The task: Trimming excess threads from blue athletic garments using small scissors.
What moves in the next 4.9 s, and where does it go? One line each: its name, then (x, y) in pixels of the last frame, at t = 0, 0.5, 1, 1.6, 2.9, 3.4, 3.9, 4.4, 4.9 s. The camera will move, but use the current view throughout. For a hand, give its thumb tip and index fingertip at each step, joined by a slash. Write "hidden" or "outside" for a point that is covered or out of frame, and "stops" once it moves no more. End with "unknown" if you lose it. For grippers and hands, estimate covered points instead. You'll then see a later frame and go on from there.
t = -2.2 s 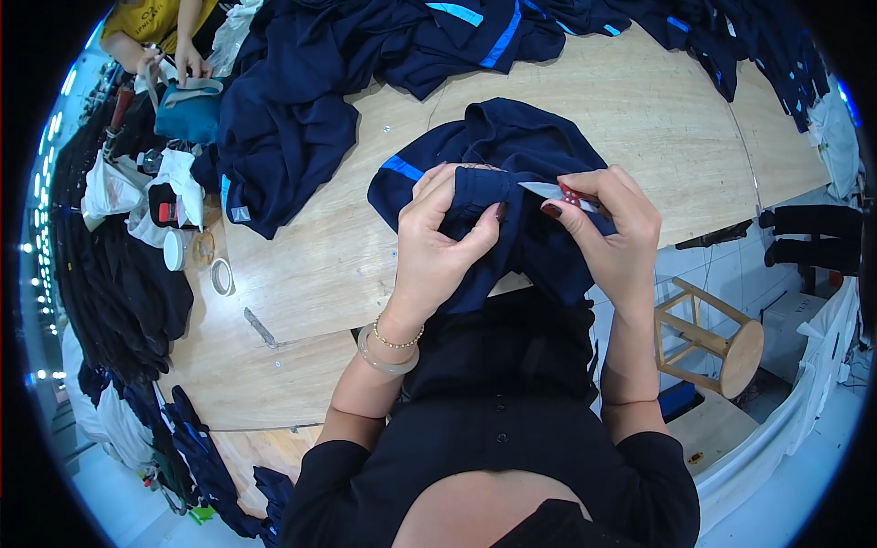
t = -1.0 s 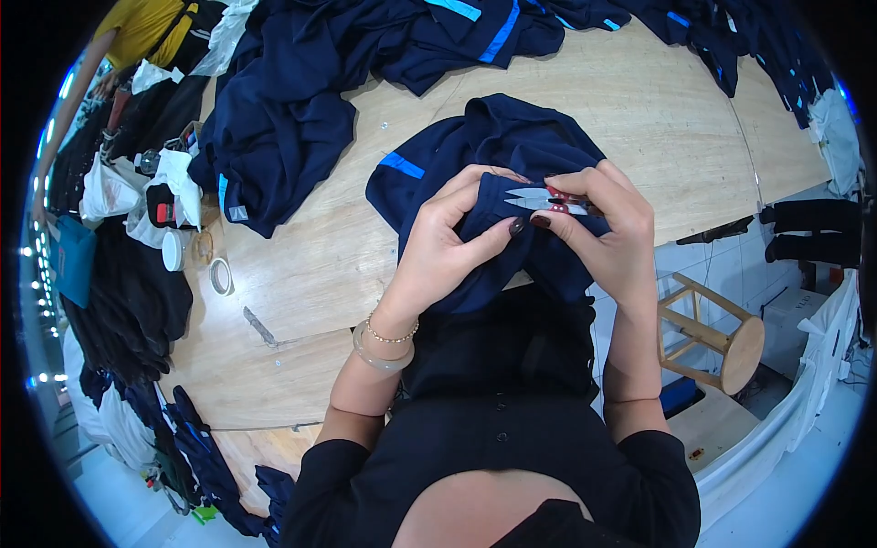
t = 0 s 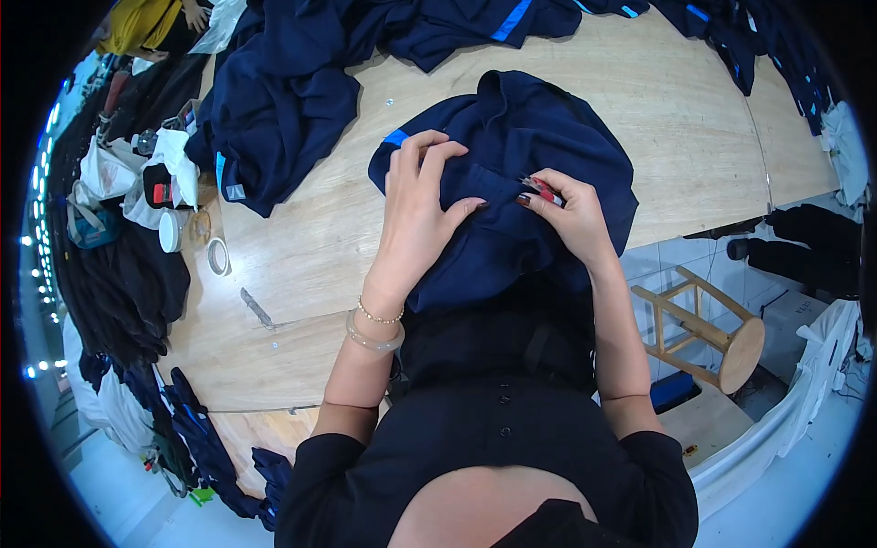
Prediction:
navy athletic garment with blue stripe: (507, 185) (529, 178) (520, 183) (522, 185) (495, 195) (495, 192) (495, 188) (466, 198) (484, 198)
small red-handled thread snips: (544, 190) (551, 204) (499, 199) (567, 164) (524, 182) (520, 176) (565, 109) (623, 36) (600, 122)
left hand: (477, 198)/(467, 156) (490, 197)/(488, 182) (454, 205)/(450, 204) (479, 176)/(486, 181) (476, 172)/(475, 173) (474, 172)/(474, 170) (388, 168)/(388, 161) (357, 208)/(348, 164) (435, 198)/(417, 174)
right hand: (526, 200)/(526, 187) (533, 210)/(531, 200) (497, 211)/(497, 198) (560, 183)/(569, 166) (531, 190)/(546, 176) (526, 184)/(540, 175) (548, 126)/(548, 128) (616, 81)/(583, 77) (588, 125)/(588, 113)

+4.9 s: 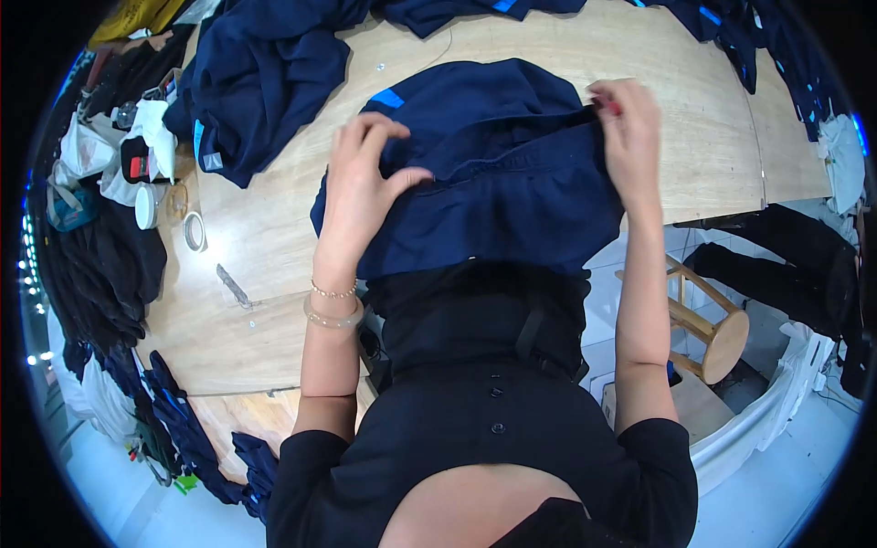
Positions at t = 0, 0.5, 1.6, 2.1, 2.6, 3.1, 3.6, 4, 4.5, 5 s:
small red-handled thread snips: (606, 103) (523, 78) hidden hidden (522, 78) (524, 78) (526, 77) (527, 74) (506, 118) (479, 147)
left hand: (427, 169)/(409, 143) (428, 138)/(429, 135) (384, 114)/(377, 111) (387, 140)/(381, 136) (455, 173)/(450, 163) (434, 207)/(427, 205) (459, 165)/(438, 173) (427, 154)/(430, 155) (434, 140)/(434, 142) (430, 137)/(430, 140)
right hand: (593, 105)/(594, 92) (507, 86)/(497, 98) unknown

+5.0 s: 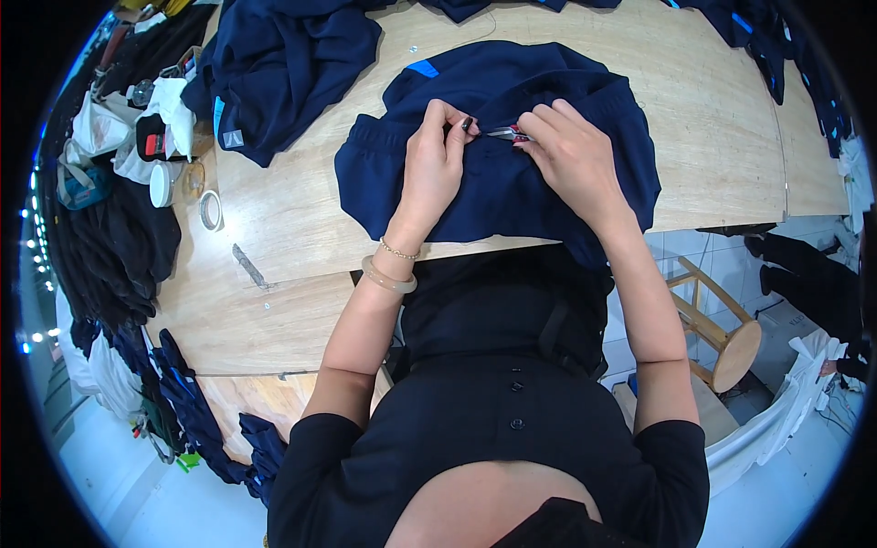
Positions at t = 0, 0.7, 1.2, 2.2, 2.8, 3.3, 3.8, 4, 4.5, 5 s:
small red-handled thread snips: (514, 134) (512, 134) (526, 126) (541, 123) hidden hidden hidden (828, 333) (531, 112) (538, 107)
left hand: (463, 121)/(463, 125) (463, 120)/(460, 125) (458, 122)/(457, 124) (499, 149)/(486, 136) (460, 127)/(463, 128) (481, 141)/(473, 143) (453, 145)/(441, 145) (478, 177)/(469, 164) (433, 161)/(440, 155) (452, 152)/(451, 129)
right hand: (524, 140)/(527, 131) (526, 139)/(525, 131) (533, 135)/(542, 123) (545, 130)/(552, 122) unknown

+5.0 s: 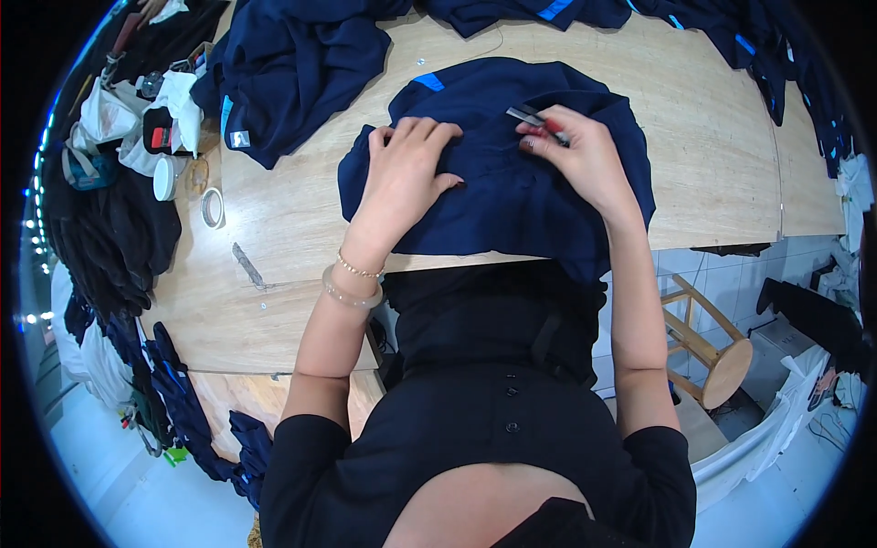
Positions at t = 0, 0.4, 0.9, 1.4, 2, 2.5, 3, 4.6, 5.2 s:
small red-handled thread snips: (539, 125) (608, 163) (612, 201) (625, 141) (633, 142) (622, 138) (621, 137) (573, 112) (572, 99)
white tape roll: (214, 208) (214, 208) (214, 208) (214, 208) (214, 208) (214, 208) (213, 208) (238, 174) (238, 174)
left hand: (453, 166)/(453, 143) (403, 161)/(432, 130) (445, 194)/(465, 157) (514, 175)/(480, 155) (486, 161)/(478, 168) (448, 136)/(440, 120) (212, 220)/(210, 211) (497, 156)/(499, 141) (505, 158)/(490, 142)
right hand: (533, 134)/(533, 125) (590, 165)/(580, 150) (604, 201)/(582, 171) (584, 131)/(572, 124) (594, 136)/(587, 121) (589, 129)/(578, 117) (588, 130)/(578, 119) (541, 118)/(526, 112) (539, 111)/(525, 106)

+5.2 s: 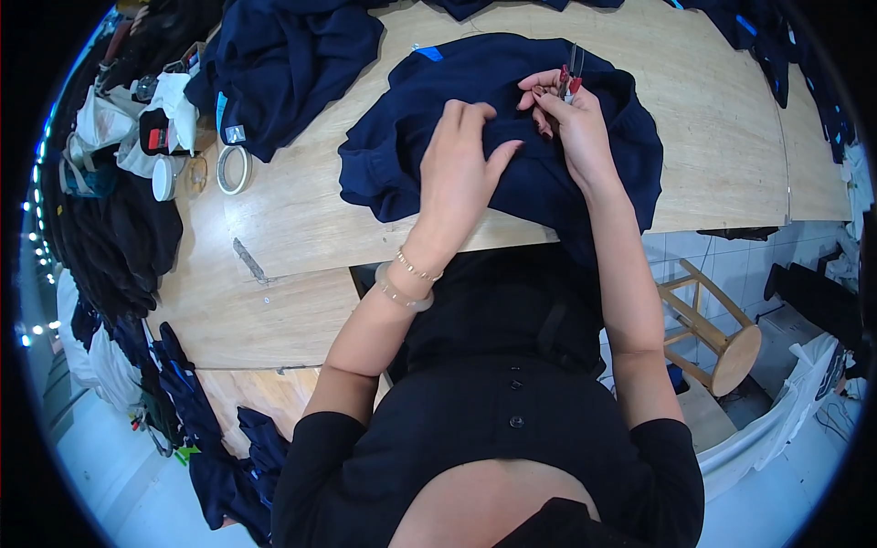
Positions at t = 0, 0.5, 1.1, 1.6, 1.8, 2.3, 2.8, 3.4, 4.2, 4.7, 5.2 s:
small red-handled thread snips: (571, 78) (567, 76) (561, 74) (550, 65) (558, 86) (534, 114) (523, 115) (536, 113) (518, 117) (569, 85) (564, 100)
left hand: (504, 140)/(489, 123) (443, 196)/(437, 196) (506, 147)/(493, 132) (482, 138)/(481, 138) (483, 119)/(482, 121) (485, 111)/(483, 113) (487, 113)/(481, 113) (477, 106)/(477, 108) (473, 108)/(472, 110) (489, 175)/(479, 173) (476, 122)/(479, 123)

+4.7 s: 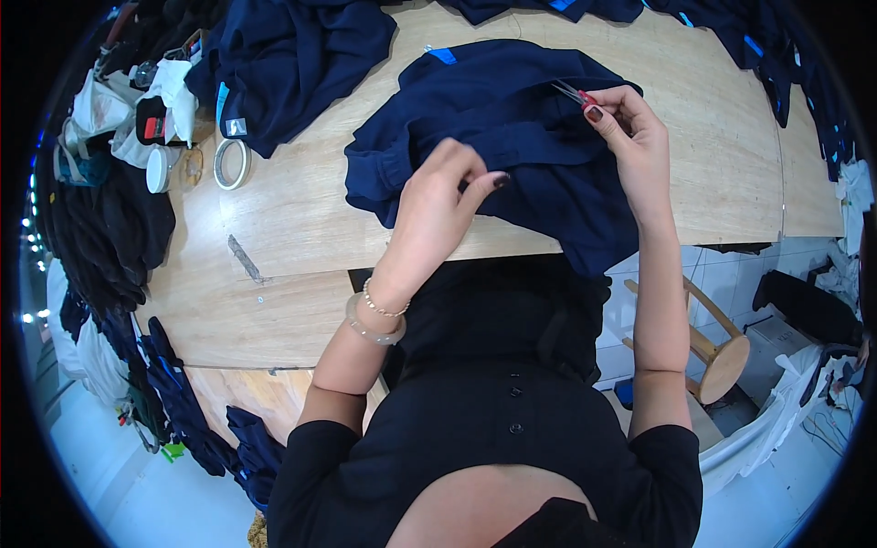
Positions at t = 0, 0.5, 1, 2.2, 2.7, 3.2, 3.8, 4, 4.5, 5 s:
small red-handled thread snips: (582, 99) (576, 113) (589, 145) (555, 147) (554, 146) (550, 148) (551, 132) (580, 115) (576, 115) (571, 118)
left hand: (497, 184)/(487, 181) (486, 129)/(489, 131) (490, 163)/(488, 152) (489, 142)/(494, 130) (493, 143)/(497, 131) (493, 144)/(497, 132) (492, 144)/(495, 130) (490, 143)/(500, 132) (525, 187)/(506, 160) (479, 130)/(477, 132)
right hand: (585, 109)/(586, 105) (574, 119)/(576, 112) (583, 154)/(589, 143) (555, 164)/(566, 143) (555, 161)/(566, 140) (551, 165)/(562, 143) (550, 151)/(556, 124) (577, 134)/(578, 111) (576, 128)/(574, 110) (572, 134)/(571, 115)

